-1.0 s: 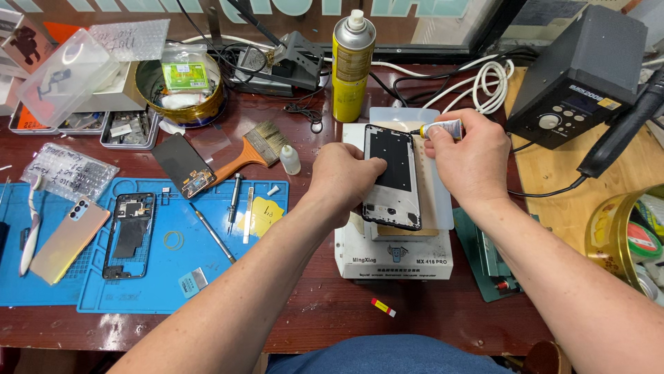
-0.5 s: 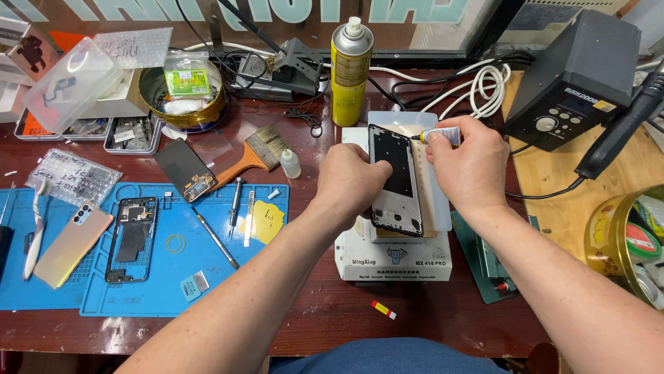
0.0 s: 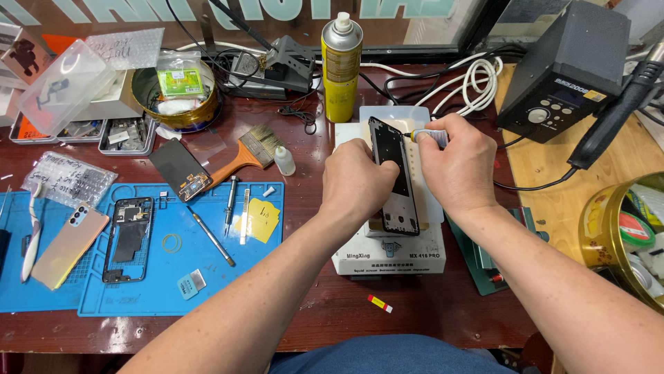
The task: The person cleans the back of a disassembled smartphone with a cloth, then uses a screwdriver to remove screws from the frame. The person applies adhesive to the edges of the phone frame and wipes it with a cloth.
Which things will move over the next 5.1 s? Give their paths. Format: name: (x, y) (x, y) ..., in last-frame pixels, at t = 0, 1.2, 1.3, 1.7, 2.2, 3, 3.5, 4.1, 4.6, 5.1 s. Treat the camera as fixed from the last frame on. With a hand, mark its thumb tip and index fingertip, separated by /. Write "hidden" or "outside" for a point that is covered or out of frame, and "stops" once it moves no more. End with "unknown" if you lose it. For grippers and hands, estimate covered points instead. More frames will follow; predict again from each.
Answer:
small adhesive tube: (430, 137) (434, 153) (434, 154) (436, 161) (437, 168) (439, 170) (492, 152) (350, 139) (213, 222) (213, 216)
small crumpled white cloth: hidden hidden hidden hidden hidden hidden hidden (476, 174) (476, 174) (489, 111)
left hand: (388, 166)/(373, 169) (391, 168)/(377, 169) (391, 167)/(377, 168) (392, 168)/(378, 169) (391, 168)/(376, 169) (388, 170)/(374, 170) (373, 175)/(359, 172) (357, 131)/(362, 134) (211, 207)/(198, 201) (271, 164)/(261, 160)
right hand: (424, 133)/(429, 132) (425, 149)/(430, 147) (425, 149)/(430, 149) (426, 154)/(431, 154) (426, 163)/(431, 162) (426, 166)/(431, 165) (496, 134)/(483, 131) (362, 139)/(358, 131) (495, 157)/(494, 154) (491, 123)/(494, 114)

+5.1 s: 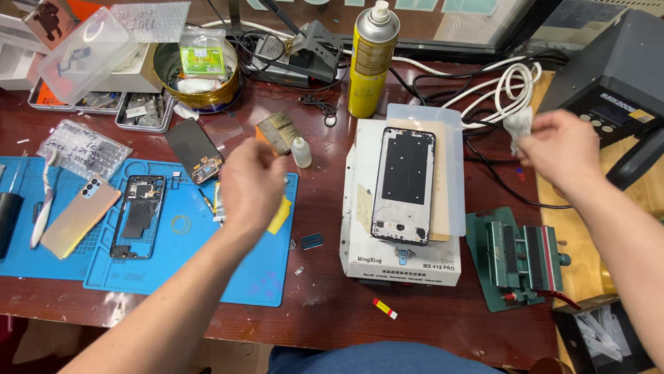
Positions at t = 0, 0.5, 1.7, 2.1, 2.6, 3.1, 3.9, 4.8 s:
small crumpled white cloth: (518, 127) (410, 124) (428, 173) (430, 188) (430, 179) (445, 168) (423, 234) (428, 152)
left hand: (281, 161)/(271, 156) (415, 214)/(401, 193) (413, 220)/(398, 203) (414, 220)/(399, 202) (414, 222)/(399, 200) (402, 217)/(403, 197) (397, 216)/(403, 195) (406, 262)/(385, 207)
right hand: (516, 138)/(521, 128) (417, 132)/(419, 126) (430, 153)/(438, 161) (430, 169)/(437, 173) (429, 170)/(433, 176) (442, 158)/(444, 152) (430, 218)/(435, 217) (431, 139)/(435, 142)

